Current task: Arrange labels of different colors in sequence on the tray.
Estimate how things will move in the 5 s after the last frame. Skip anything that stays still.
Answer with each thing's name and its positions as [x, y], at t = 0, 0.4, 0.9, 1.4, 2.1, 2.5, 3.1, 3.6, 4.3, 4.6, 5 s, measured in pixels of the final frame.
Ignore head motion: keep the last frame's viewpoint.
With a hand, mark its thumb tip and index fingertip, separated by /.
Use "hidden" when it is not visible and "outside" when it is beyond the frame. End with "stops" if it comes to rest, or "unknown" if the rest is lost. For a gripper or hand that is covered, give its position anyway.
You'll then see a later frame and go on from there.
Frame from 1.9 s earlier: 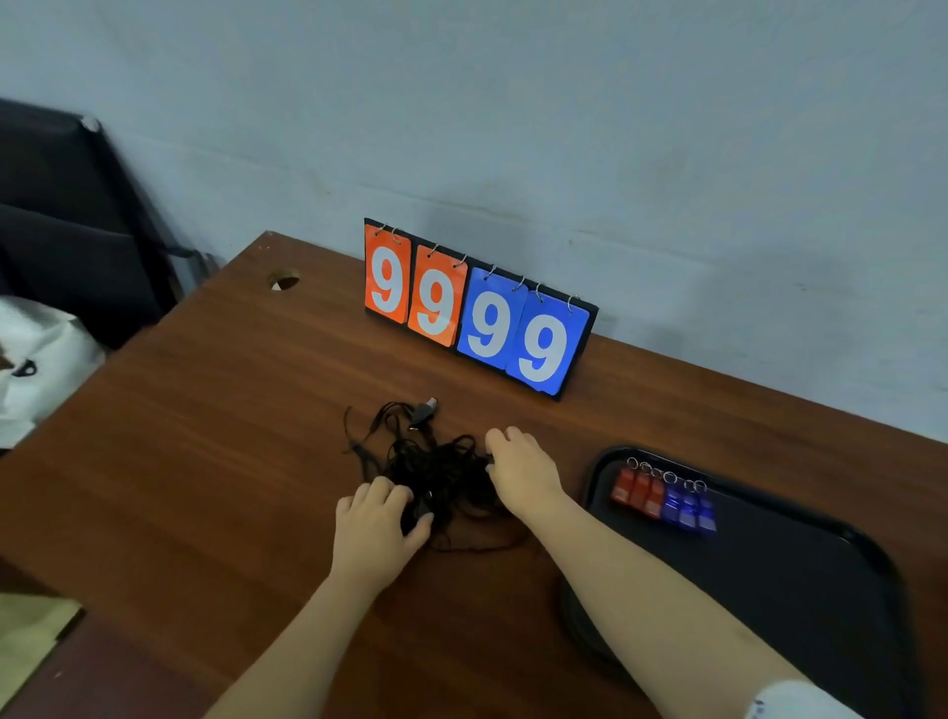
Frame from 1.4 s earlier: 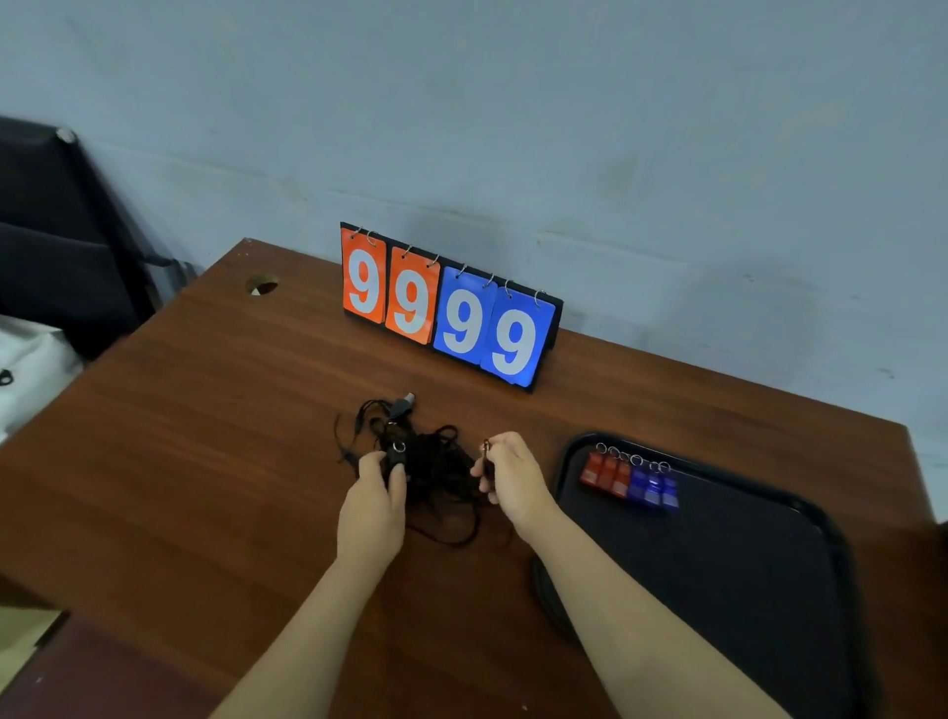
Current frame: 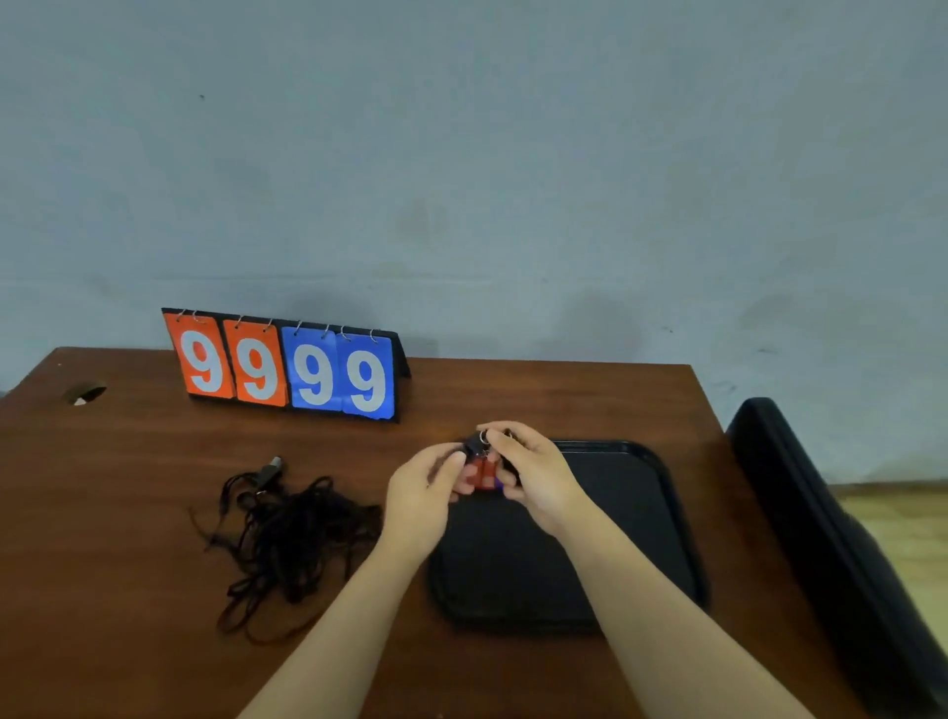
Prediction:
black whistle with key ring: [507, 461] [609, 458] [608, 466] [590, 477] [552, 462] [543, 470] stops
black whistle with key ring: [468, 449] [567, 480] [587, 492] [540, 477] [504, 515] [497, 519] [517, 483] [554, 468] [561, 457] [562, 471] [556, 470]
left hand: [458, 454]/[464, 441] [564, 483]/[567, 464] [587, 507]/[585, 496] [558, 498]/[539, 483] [513, 496]/[516, 502] [507, 498]/[508, 505] [527, 496]/[520, 481] [560, 480]/[555, 471] [538, 468]/[545, 467] [500, 473]/[506, 472] [488, 476]/[475, 460]
right hand: [490, 435]/[475, 431] [570, 456]/[576, 458] [588, 467]/[588, 475] [585, 464]/[578, 459] [548, 462]/[557, 456] [541, 462]/[551, 465] [550, 460]/[548, 457] [566, 460]/[561, 462] [570, 464]/[571, 459] [569, 473]/[570, 472] [563, 466]/[566, 470]

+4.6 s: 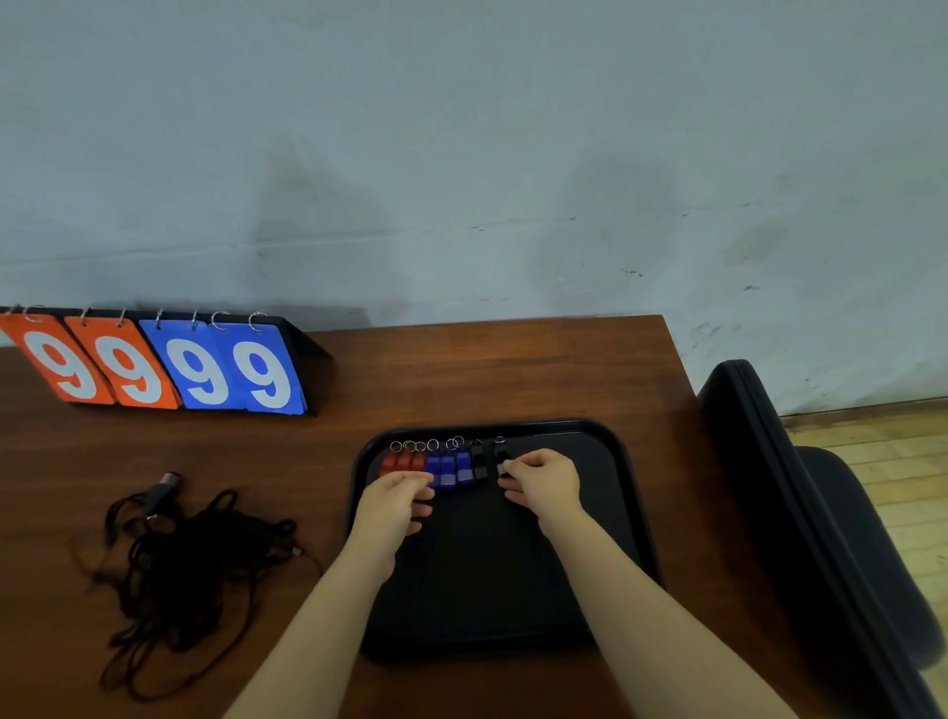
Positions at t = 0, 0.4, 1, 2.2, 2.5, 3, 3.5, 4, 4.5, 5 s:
black whistle with key ring: [161, 489] [161, 489] [161, 489] [161, 489] [161, 489] [161, 489] [161, 489] [161, 489] [198, 496] [240, 504]
tangled bunch of black lanyards: [188, 569] [188, 569] [188, 569] [188, 569] [188, 569] [188, 569] [188, 569] [188, 569] [200, 558] [159, 571]
left hand: [422, 478]/[431, 473] [409, 480]/[396, 461] [440, 491]/[375, 441] [415, 485]/[370, 452] [413, 489]/[371, 455] [381, 503]/[356, 467] [162, 559]/[161, 540] [197, 597]/[183, 550] [212, 607]/[189, 581] [210, 535]/[205, 516]
right hand: [510, 464]/[511, 462] [502, 456]/[505, 462] [461, 478]/[501, 445] [480, 475]/[502, 450] [478, 476]/[501, 449] [468, 482]/[491, 454] [314, 520]/[318, 501] [167, 549]/[165, 513] [168, 509]/[160, 497] [235, 500]/[231, 495]

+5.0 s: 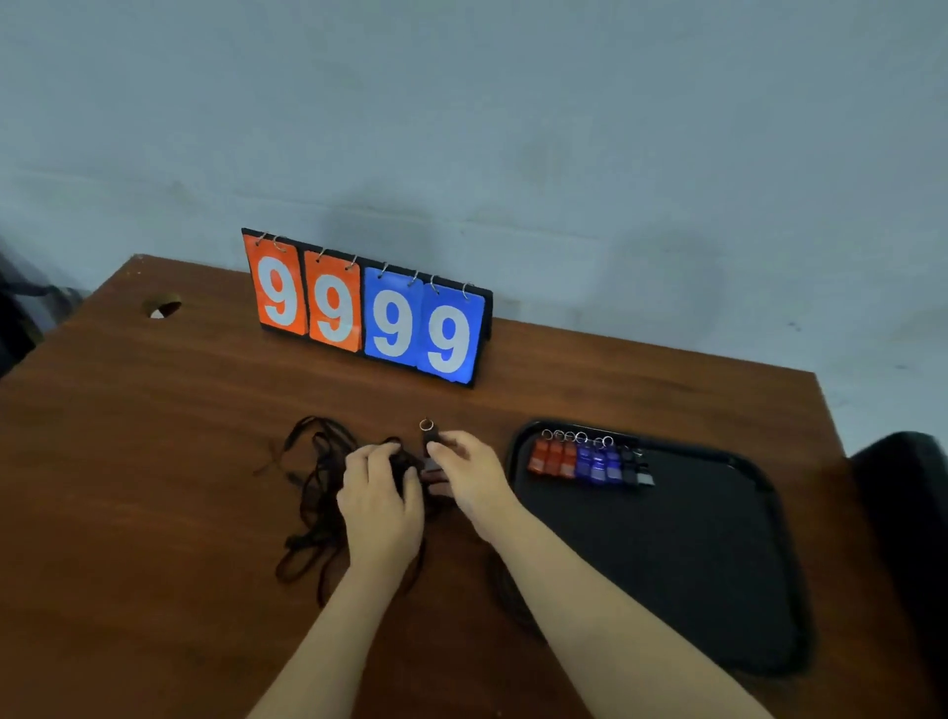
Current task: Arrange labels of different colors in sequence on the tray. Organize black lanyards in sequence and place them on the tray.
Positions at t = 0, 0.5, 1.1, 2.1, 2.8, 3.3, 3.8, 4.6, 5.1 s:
black whistle with key ring: [431, 449] [567, 476] [650, 478] [671, 463] [655, 471] stops
tangled bunch of black lanyards: [348, 489] [444, 466] stops
black lanyard: hidden hidden hidden hidden hidden [426, 518] [396, 520] [279, 461] [406, 554]
left hand: [408, 468]/[397, 452] [555, 453]/[547, 432] [601, 459]/[576, 431] [673, 429]/[666, 436] [662, 435]/[648, 434] [568, 448]/[565, 438] [383, 520]/[367, 518] [227, 461]/[234, 468] [437, 581]/[449, 606]
right hand: [430, 444]/[424, 439] [574, 481]/[571, 468] [655, 480]/[655, 466] [688, 471]/[691, 466] [675, 473]/[676, 476] [644, 473]/[646, 470] [490, 513]/[490, 514] [450, 514]/[451, 514] [410, 500]/[397, 507]

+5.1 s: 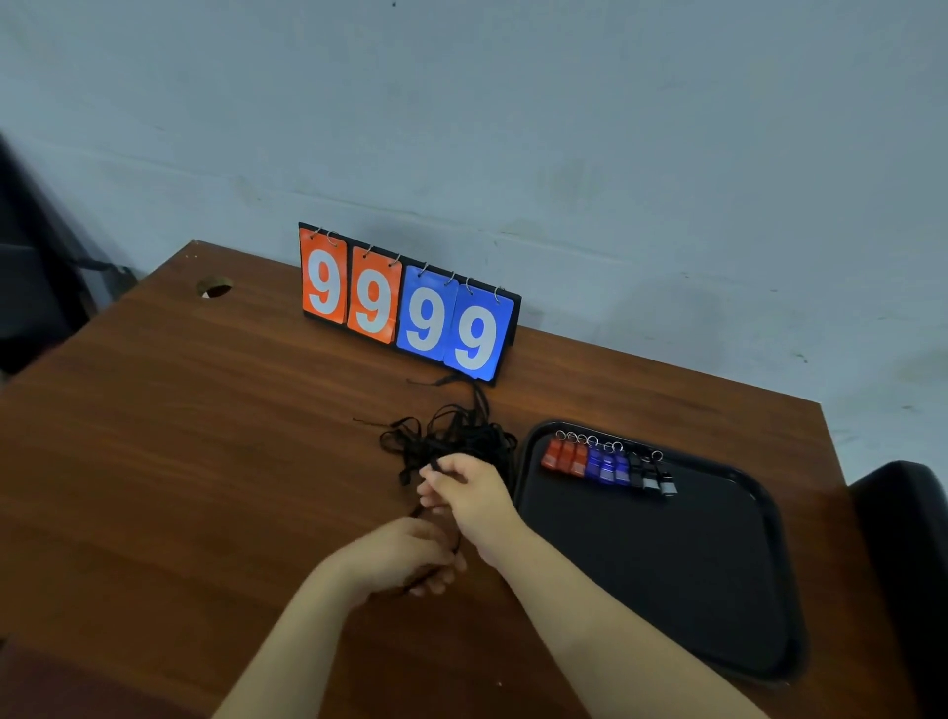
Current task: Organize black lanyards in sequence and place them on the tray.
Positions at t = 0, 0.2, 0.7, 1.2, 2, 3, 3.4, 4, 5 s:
black lanyard: [432, 511] [458, 499] [410, 377] [561, 396] [741, 525] [896, 591] [789, 709] [714, 502] [649, 507]
left hand: [453, 548]/[462, 571] [434, 471]/[477, 470] [390, 311]/[419, 304] [511, 303]/[553, 296] [657, 447]/[692, 457] [605, 521]/[588, 570] [822, 613]/[818, 621] [600, 434]/[624, 438] [511, 460]/[515, 467]
right hand: [434, 473]/[421, 479] [448, 426]/[432, 436] [501, 486]/[489, 473] [569, 415]/[557, 385] [743, 608]/[725, 490] [887, 552]/[828, 527] [795, 554]/[767, 494] [801, 528]/[805, 523] [799, 550]/[795, 545]

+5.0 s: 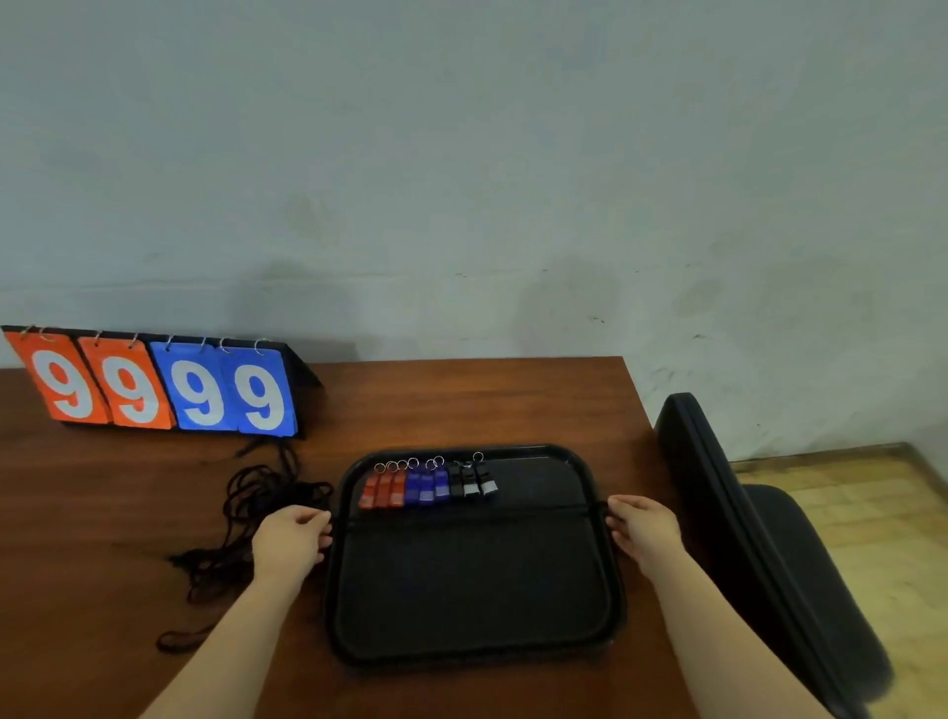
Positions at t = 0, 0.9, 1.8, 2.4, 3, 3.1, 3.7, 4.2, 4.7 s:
black lanyard: hidden hidden [137, 619] [94, 560] outside [50, 386] [402, 449] [337, 511] [459, 544]
left hand: [322, 515]/[329, 521] [277, 552]/[266, 540] [158, 620]/[155, 591] [123, 541]/[117, 513] [125, 493]/[152, 492] [130, 521]/[154, 538] [136, 560]/[140, 544] [284, 462]/[326, 455] [307, 526]/[312, 530]
right hand: [611, 504]/[608, 501] [616, 509]/[623, 501] [282, 646]/[278, 633] [233, 603]/[229, 598] outside [97, 209]/[35, 220] [477, 357]/[452, 369] [394, 456]/[363, 470] [604, 525]/[603, 529]

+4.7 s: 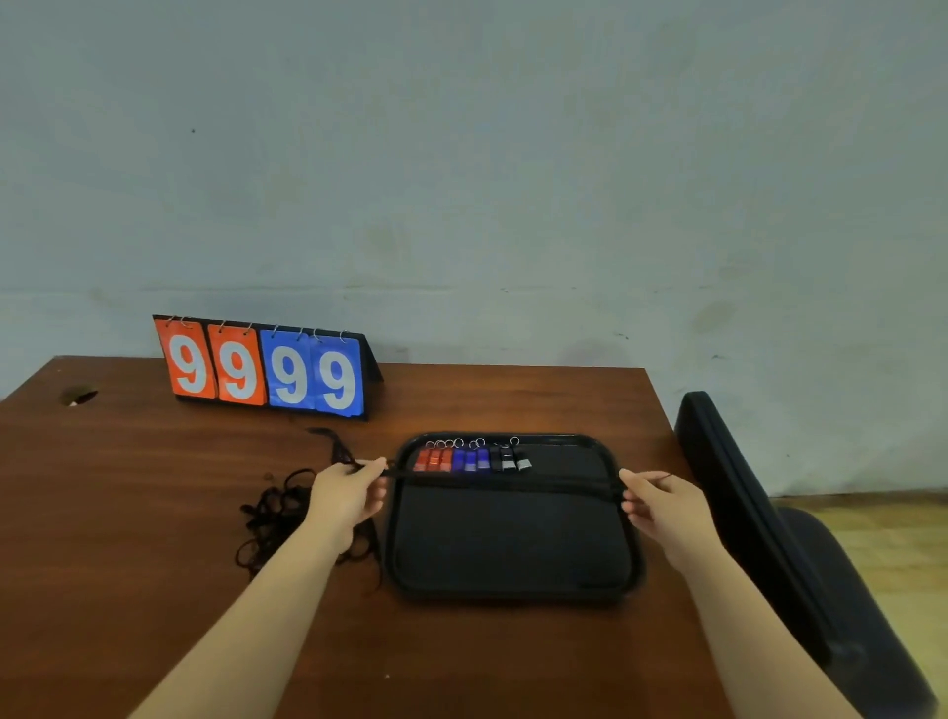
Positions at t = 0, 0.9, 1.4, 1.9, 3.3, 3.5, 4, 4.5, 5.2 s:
black lanyard: [504, 477] [514, 493] [514, 493] stops
black lanyard: hidden hidden hidden hidden [356, 518] [360, 503] [412, 447] [479, 471] [509, 522]
left hand: [382, 465]/[385, 470] [391, 483]/[389, 487] [396, 474]/[382, 484] [315, 524]/[317, 525] [290, 488]/[308, 484] [281, 469]/[294, 463] [254, 464]/[276, 467] [334, 478]/[342, 473] [379, 512]/[378, 517]
right hand: [623, 477]/[623, 483] [643, 499]/[640, 502] [647, 488]/[657, 495] [578, 483]/[591, 480] [422, 511]/[408, 526] [438, 521]/[439, 536] [555, 417]/[545, 426] [635, 466]/[627, 458] [644, 522]/[642, 517]

